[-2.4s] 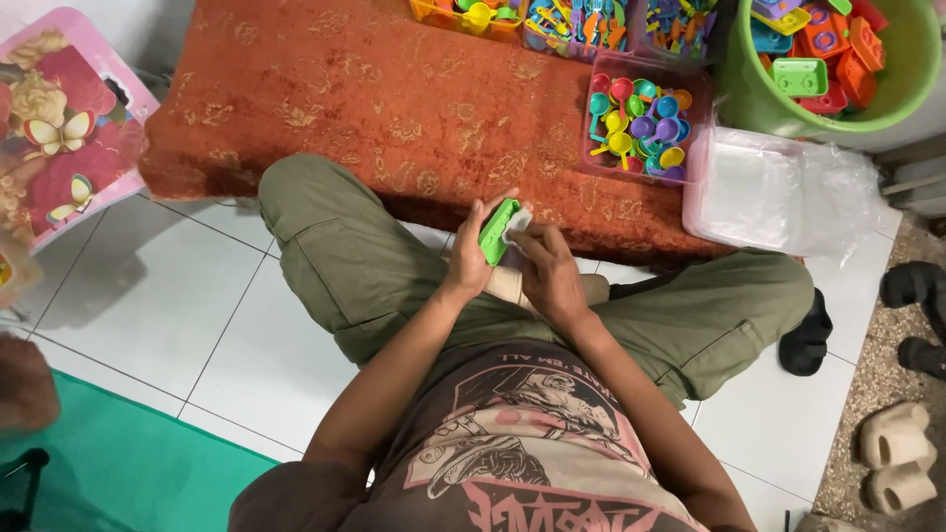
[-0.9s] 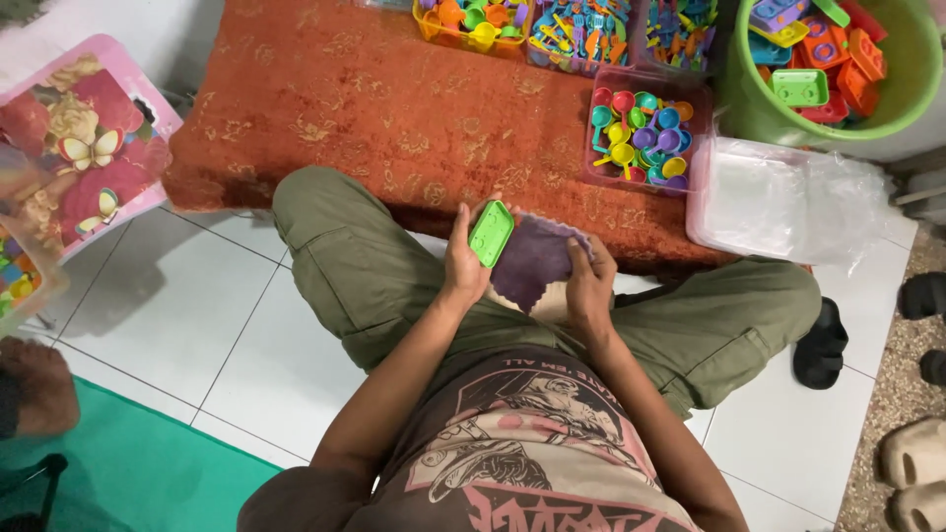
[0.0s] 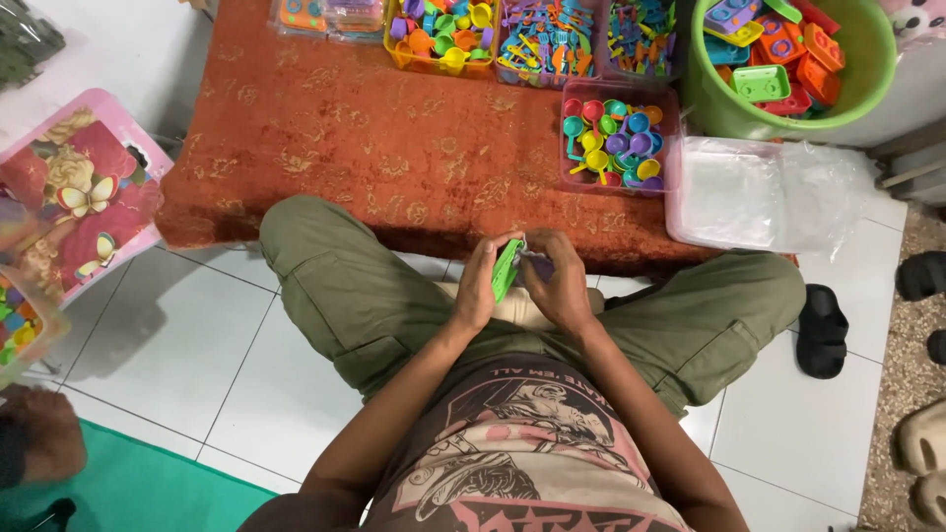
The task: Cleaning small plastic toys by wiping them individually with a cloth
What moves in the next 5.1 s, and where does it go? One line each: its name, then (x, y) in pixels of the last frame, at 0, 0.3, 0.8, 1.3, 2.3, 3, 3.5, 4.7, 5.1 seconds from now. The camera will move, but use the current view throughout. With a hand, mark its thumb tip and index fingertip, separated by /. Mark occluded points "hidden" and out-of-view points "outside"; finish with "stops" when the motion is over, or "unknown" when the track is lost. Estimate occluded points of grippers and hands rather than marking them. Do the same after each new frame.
green toy stove: (506, 269) (508, 268) (506, 268) (509, 266) (518, 264) (517, 259) (519, 251) (521, 265) (515, 268)
left hand: (494, 244)/(525, 232) (495, 245)/(522, 232) (493, 240)/(520, 225) (495, 236)/(520, 220) (509, 242)/(530, 229) (525, 253)/(530, 224) (512, 242)/(530, 223) (509, 274)/(521, 216) (513, 267)/(527, 236)
right hand: (520, 260)/(523, 240) (523, 256)/(531, 234) (526, 262)/(530, 247) (525, 260)/(525, 247) (536, 246)/(533, 238) (537, 248)/(539, 242) (541, 249)/(541, 243) (539, 258)/(542, 248) (532, 249)/(535, 239)

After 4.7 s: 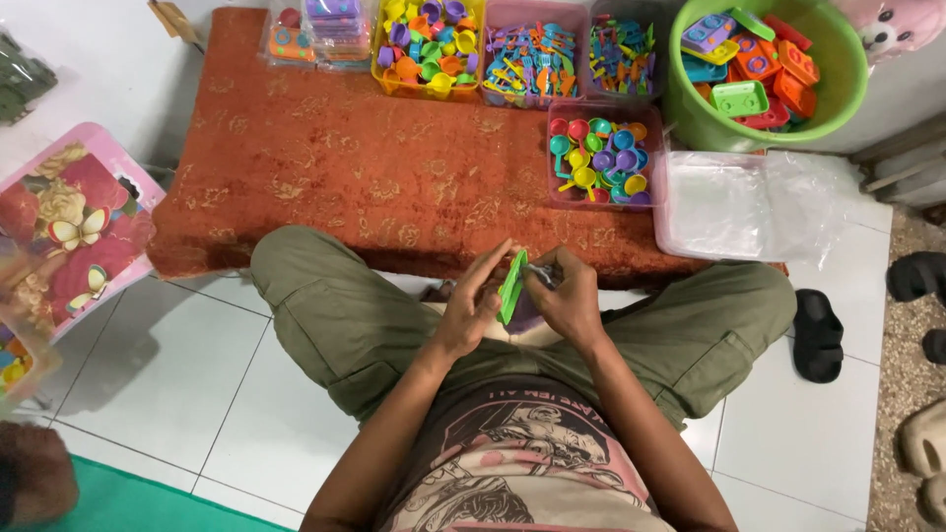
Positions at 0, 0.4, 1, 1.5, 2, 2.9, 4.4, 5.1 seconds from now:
green toy stove: (511, 287) (506, 290) (492, 286) (487, 288) (492, 290) (490, 282) stops
purple cloth: (529, 296) (534, 272) (527, 281) (503, 283) (505, 289) (521, 285) (509, 290) (505, 290)
left hand: (499, 296)/(510, 238) (504, 289)/(517, 257) (458, 266)/(479, 284) (472, 264)/(506, 276) (479, 272)/(508, 291) (469, 263)/(494, 241) (476, 265)/(491, 242) (469, 272)/(494, 244)
right hand: (531, 277)/(533, 267) (523, 269)/(525, 259) (526, 277)/(518, 268) (510, 283)/(494, 276) (504, 284)/(488, 278) (520, 272)/(518, 264) (498, 277)/(492, 272) (494, 284)/(488, 275)

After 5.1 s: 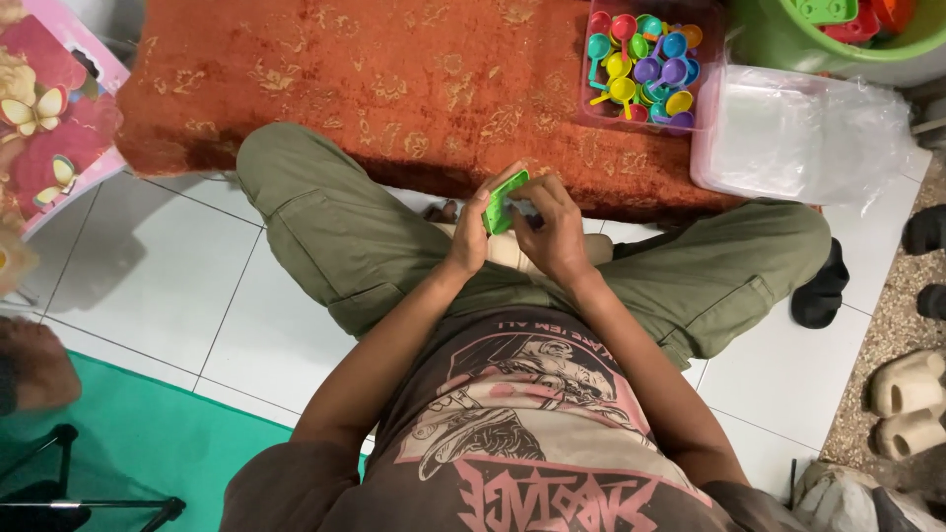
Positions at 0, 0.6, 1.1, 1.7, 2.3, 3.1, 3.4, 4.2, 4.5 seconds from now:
green toy stove: (503, 202) (503, 191) (495, 196) (498, 196) (501, 199) (525, 154) (515, 164) (529, 175) (528, 182)
purple cloth: (525, 214) (508, 222) (511, 219) (513, 236) (527, 205) (547, 183) (537, 168) (538, 216) (553, 185)
left hand: (487, 191)/(518, 160) (496, 183)/(521, 159) (473, 179)/(504, 157) (476, 186)/(511, 158) (482, 184)/(518, 156) (513, 154)/(526, 151) (513, 166)/(523, 144) (522, 183)/(535, 150) (525, 181)/(540, 157)
right hand: (513, 206)/(507, 196) (498, 216)/(489, 206) (506, 211)/(501, 204) (508, 213)/(508, 204) (518, 201)/(513, 193) (539, 160)/(556, 153) (538, 183)/(529, 167) (551, 167)/(559, 158) (540, 168)/(539, 159)

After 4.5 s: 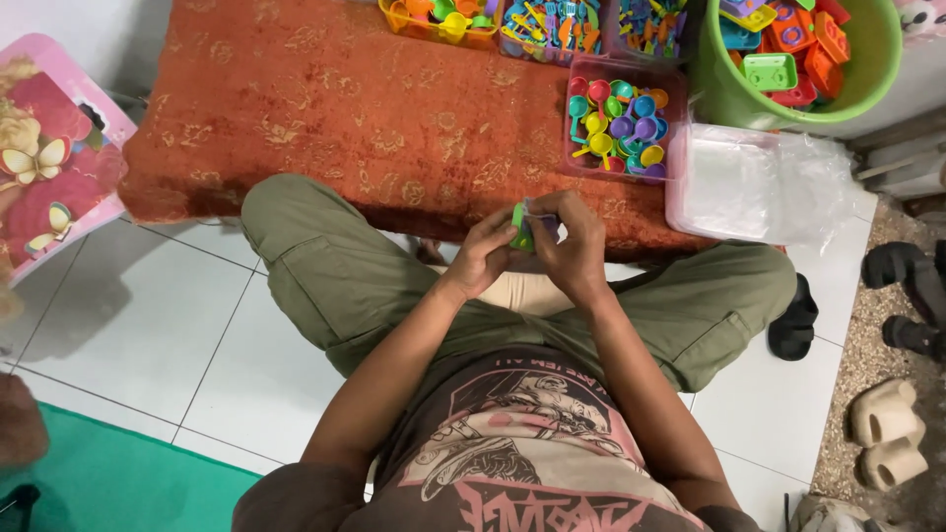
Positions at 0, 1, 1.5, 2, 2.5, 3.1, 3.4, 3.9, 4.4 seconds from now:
green toy stove: (520, 228) (512, 220) (513, 220) (512, 217) (515, 224) (505, 209) (498, 206) (511, 205) (515, 221)
purple cloth: (544, 231) (539, 208) (538, 210) (534, 237) (537, 237) (520, 234) (518, 233) (510, 227) (515, 250)
left hand: (518, 227)/(530, 205) (498, 213)/(513, 212) (504, 217)/(515, 203) (496, 210)/(512, 195) (502, 218)/(517, 197) (498, 210)/(510, 188) (481, 203)/(495, 189) (506, 201)/(522, 202) (510, 210)/(521, 207)
right hand: (531, 215)/(531, 208) (531, 231)/(521, 231) (529, 235)/(520, 234) (540, 224)/(536, 219) (546, 217)/(542, 213) (510, 231)/(510, 228) (512, 238)/(513, 233) (508, 230)/(501, 225) (517, 230)/(509, 224)

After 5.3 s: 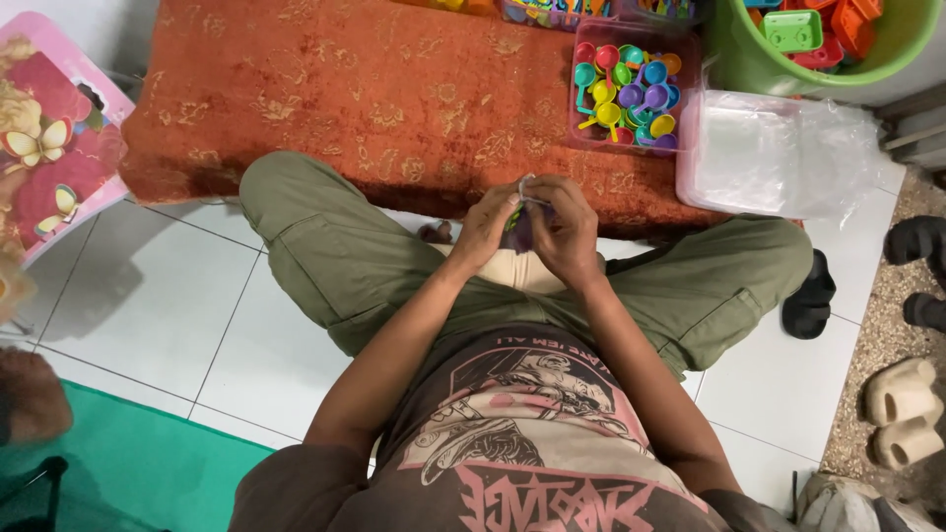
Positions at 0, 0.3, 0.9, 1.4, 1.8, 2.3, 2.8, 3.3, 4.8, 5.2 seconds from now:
green toy stove: (513, 219) (514, 208) (506, 209) (497, 202) (489, 192) (498, 148) (489, 138) stops
purple cloth: (525, 225) (526, 227) (534, 231) (518, 231) (508, 227) (523, 218) (568, 114) (493, 174) (500, 190) (489, 230)
small orange toy utensil: hidden hidden hidden hidden hidden hidden hidden hidden (507, 183) (516, 218)
left hand: (516, 197)/(530, 183) (521, 212)/(524, 184) (500, 210)/(519, 174) (501, 196)/(510, 167) (483, 187)/(487, 169) (494, 142)/(486, 122) (499, 155)/(507, 132) (507, 143)/(515, 132) (507, 163)/(517, 150) (488, 193)/(500, 180)
right hand: (530, 199)/(522, 192) (531, 195)/(526, 187) (527, 200)/(521, 193) (531, 194)/(531, 186) (517, 203)/(519, 201) (561, 190)/(566, 186) (624, 105)/(627, 108) (638, 37)/(638, 37) (517, 186)/(508, 179) (523, 215)/(514, 214)

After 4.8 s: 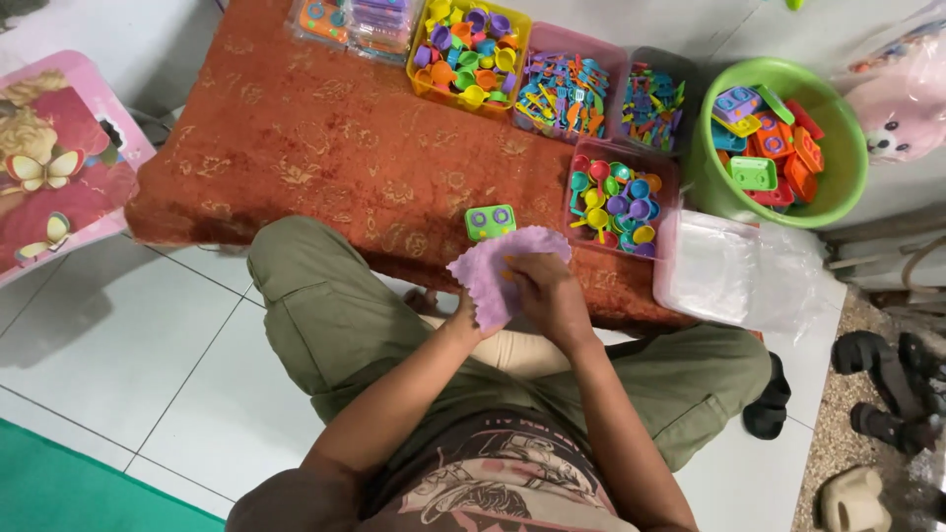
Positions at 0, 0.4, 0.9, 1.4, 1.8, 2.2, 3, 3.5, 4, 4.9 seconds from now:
purple cloth: (497, 272) (483, 309) (488, 300) (487, 296) (485, 299) stops
small orange toy utensil: (507, 270) (511, 302) (503, 303) (497, 301) (505, 305) (510, 294) (509, 294) hidden hidden hidden
left hand: (507, 249)/(516, 238) (487, 276)/(498, 264) (489, 267)/(502, 258) (488, 265)/(504, 257) (488, 265)/(505, 258) (488, 265)/(505, 260) (484, 263)/(506, 259) (485, 260)/(510, 258) (480, 258)/(507, 259) (491, 255)/(522, 264)
right hand: (515, 274)/(508, 267) (518, 300)/(510, 299) (515, 299)/(502, 297) (502, 298)/(491, 295) (512, 297)/(504, 293) (519, 291)/(511, 288) (519, 292)/(508, 288) (503, 294)/(490, 292) (501, 297)/(495, 291) (511, 299)/(505, 291)

